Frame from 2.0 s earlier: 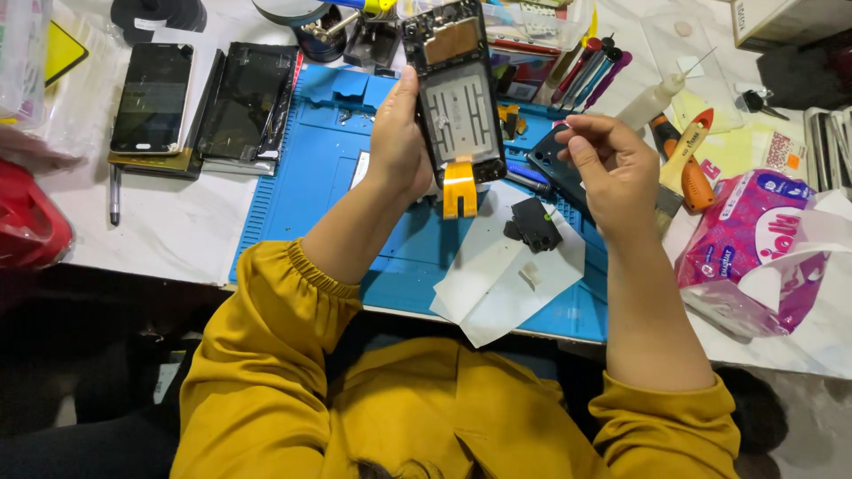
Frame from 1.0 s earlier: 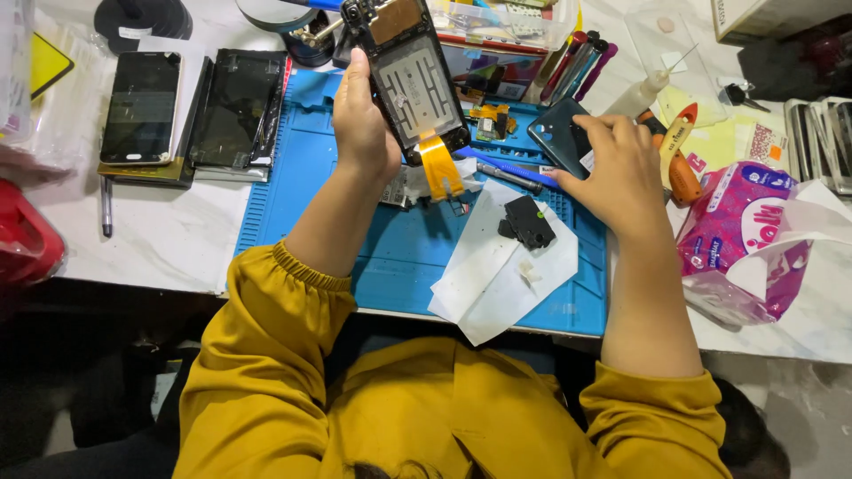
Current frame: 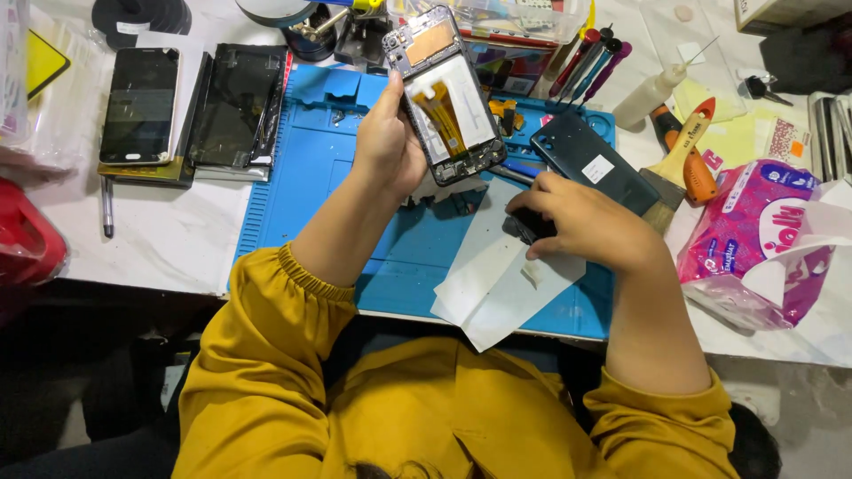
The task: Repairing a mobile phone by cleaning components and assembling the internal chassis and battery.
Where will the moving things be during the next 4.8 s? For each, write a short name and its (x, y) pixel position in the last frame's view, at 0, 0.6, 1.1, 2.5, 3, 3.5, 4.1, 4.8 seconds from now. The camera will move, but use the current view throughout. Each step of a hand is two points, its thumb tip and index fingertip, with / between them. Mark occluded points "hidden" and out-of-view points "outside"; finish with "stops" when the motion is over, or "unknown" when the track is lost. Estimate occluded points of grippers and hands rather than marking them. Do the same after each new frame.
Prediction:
phone chassis with orange flex cable: (445, 97) (458, 109) (461, 104) (478, 125) (478, 125) (476, 124) (470, 124) (468, 119)
black plastic motherboard cover: (532, 222) (542, 218) (561, 200) hidden hidden hidden hidden hidden
left hand: (395, 75)/(427, 68) (431, 86)/(441, 85) (449, 110)/(443, 72) (464, 151)/(460, 85) (465, 151)/(461, 87) (463, 154)/(458, 88) (464, 154)/(453, 80) (459, 149)/(449, 77)
right hand: (531, 256)/(511, 210) (532, 226)/(539, 199) (572, 164)/(560, 176) (516, 180)/(514, 176) (519, 179)/(514, 178) (514, 177)/(512, 176) (507, 179)/(508, 178) (509, 173)/(504, 172)

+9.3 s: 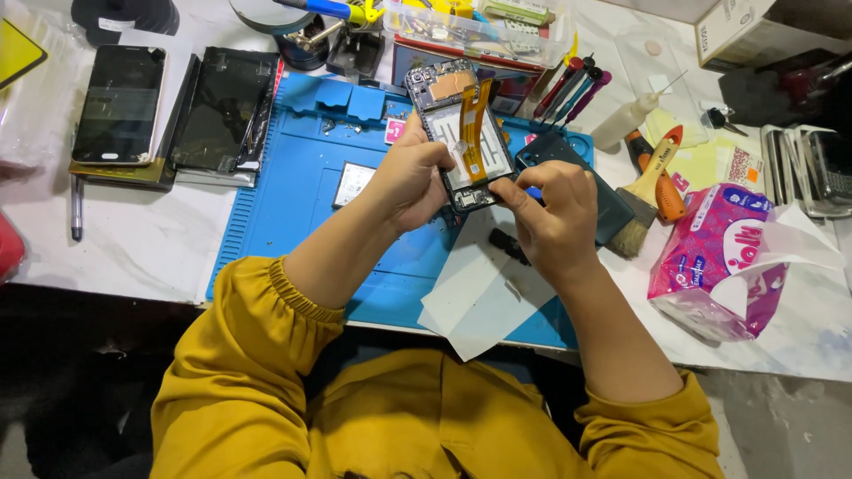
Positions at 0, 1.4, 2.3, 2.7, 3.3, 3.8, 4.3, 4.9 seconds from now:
phone chassis with orange flex cable: (462, 136) (463, 137) (463, 131) (458, 120) (472, 117) (470, 129) (483, 128) (528, 120)
black plastic motherboard cover: hidden hidden hidden (561, 203) (544, 216) (533, 236) (550, 222) (571, 206)
left hand: (453, 164)/(448, 95) (455, 165)/(451, 94) (453, 160)/(446, 89) (451, 157)/(433, 82) (457, 169)/(442, 86) (458, 172)/(447, 90) (464, 176)/(460, 89) (473, 141)/(470, 129)
right hand: (501, 191)/(496, 186) (501, 195)/(494, 186) (502, 193)/(500, 186) (524, 190)/(535, 164) (512, 193)/(511, 177) (494, 194)/(501, 187) (498, 194)/(489, 181) (597, 148)/(598, 155)

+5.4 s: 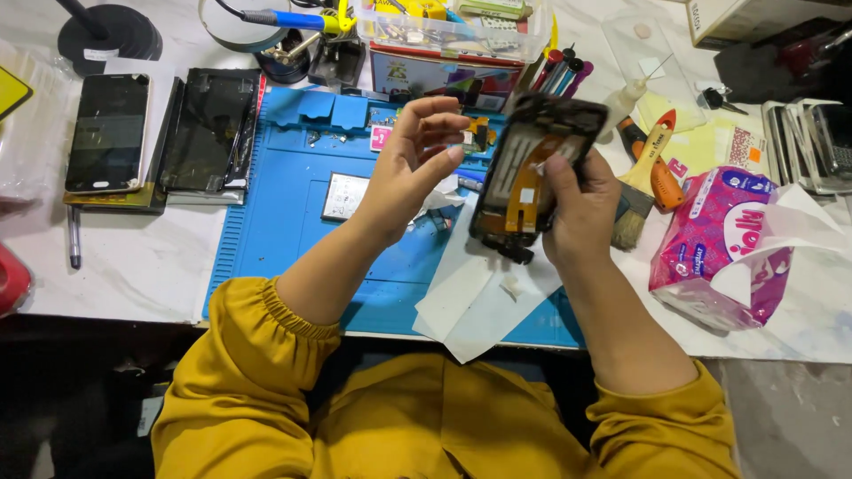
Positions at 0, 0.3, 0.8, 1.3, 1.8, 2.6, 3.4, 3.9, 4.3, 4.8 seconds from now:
phone chassis with orange flex cable: (535, 173) (495, 186) (489, 184) (484, 186) (485, 191) (487, 187) (483, 190) stops
black plastic motherboard cover: (549, 216) hidden hidden hidden hidden hidden hidden hidden (531, 212) (526, 213)
left hand: (465, 152)/(455, 104) (477, 176)/(476, 149) (472, 178)/(478, 158) (474, 174)/(475, 163) (477, 186)/(465, 180) (478, 175)/(479, 162) (475, 171)/(472, 164) (470, 168)/(478, 159) (478, 174)/(480, 156) (470, 175)/(473, 157)
right hand: (546, 149)/(551, 157) (502, 184)/(512, 186) (497, 190)/(506, 191) (488, 186)/(496, 190) (492, 194)/(502, 203) (494, 188)/(505, 198) (490, 188)/(500, 199) (491, 189)/(503, 198) (492, 187)/(500, 195) (487, 192)/(499, 202)

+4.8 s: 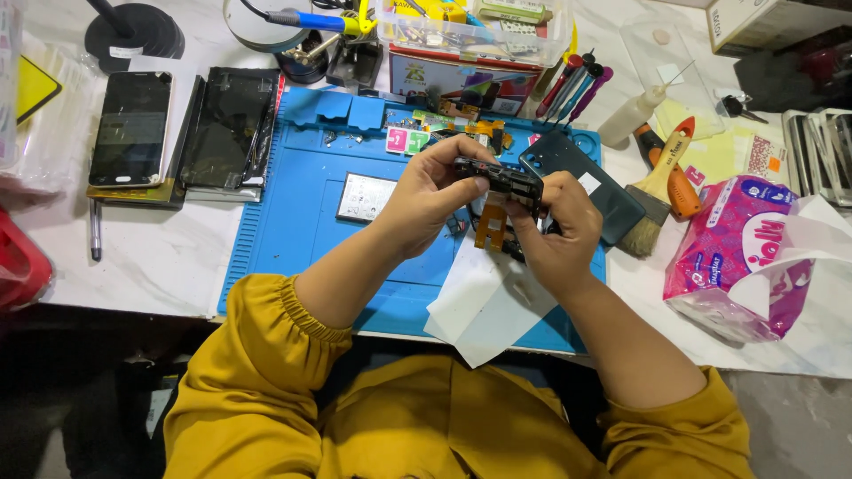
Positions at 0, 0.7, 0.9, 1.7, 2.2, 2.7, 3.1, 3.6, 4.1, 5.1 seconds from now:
phone chassis with orange flex cable: (499, 194) (504, 193) (508, 197) (501, 199) (528, 187) (506, 180) (499, 197) (489, 183) (487, 182) (436, 134)
black plastic motherboard cover: (547, 220) hidden hidden hidden hidden (584, 188) (573, 215) (587, 185) (573, 167) (524, 162)
left hand: (492, 181)/(496, 163) (493, 180)/(496, 160) (495, 183)/(497, 161) (494, 175)/(491, 154) (505, 193)/(518, 179) (497, 178)/(503, 160) (507, 197)/(503, 166) (494, 174)/(488, 157) (476, 148)/(484, 147) (412, 116)/(418, 104)
right hand: (509, 198)/(520, 208) (516, 195)/(522, 205) (517, 197)/(526, 206) (510, 192)/(519, 204) (538, 157)/(544, 166) (536, 179)/(586, 140) (538, 188)/(538, 190) (585, 199)/(626, 149) (590, 150)/(612, 129) (520, 189)/(535, 157)

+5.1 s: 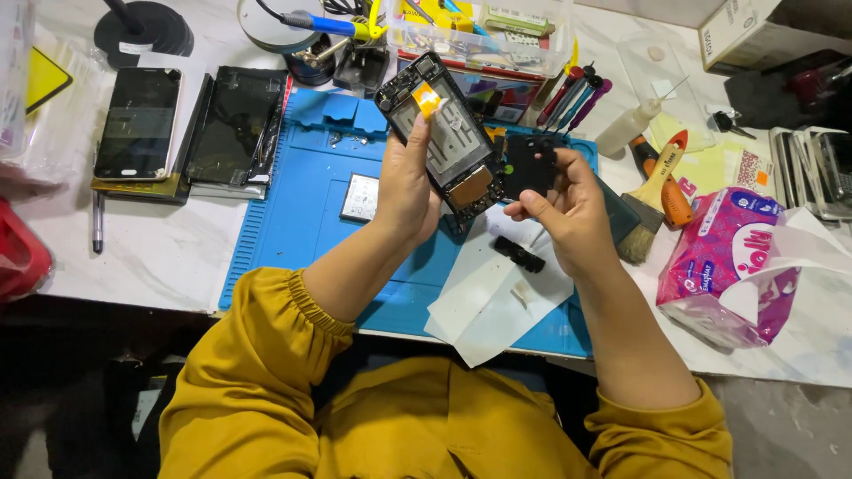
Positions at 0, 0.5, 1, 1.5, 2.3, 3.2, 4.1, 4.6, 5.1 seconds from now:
phone chassis with orange flex cable: (442, 137) (429, 123) (449, 131) (459, 135) (465, 137) (491, 120) (488, 142) (482, 146) (488, 142)
black plastic motherboard cover: (527, 166) (497, 182) (495, 185) (500, 185) (498, 190) (525, 185) (515, 211) stops
left hand: (420, 118)/(426, 108) (405, 117)/(411, 106) (413, 134)/(424, 104) (421, 146)/(440, 119) (432, 145)/(449, 117) (515, 192)/(511, 162) (510, 181)/(511, 180) (524, 198)/(519, 189) (519, 193)/(512, 190)
right hand: (523, 192)/(538, 162) (503, 198)/(511, 178) (504, 188)/(518, 184) (512, 183)/(532, 178) (503, 196)/(540, 172) (522, 185)/(534, 190) (531, 208)/(540, 242) (541, 205)/(539, 245) (532, 214)/(537, 251)

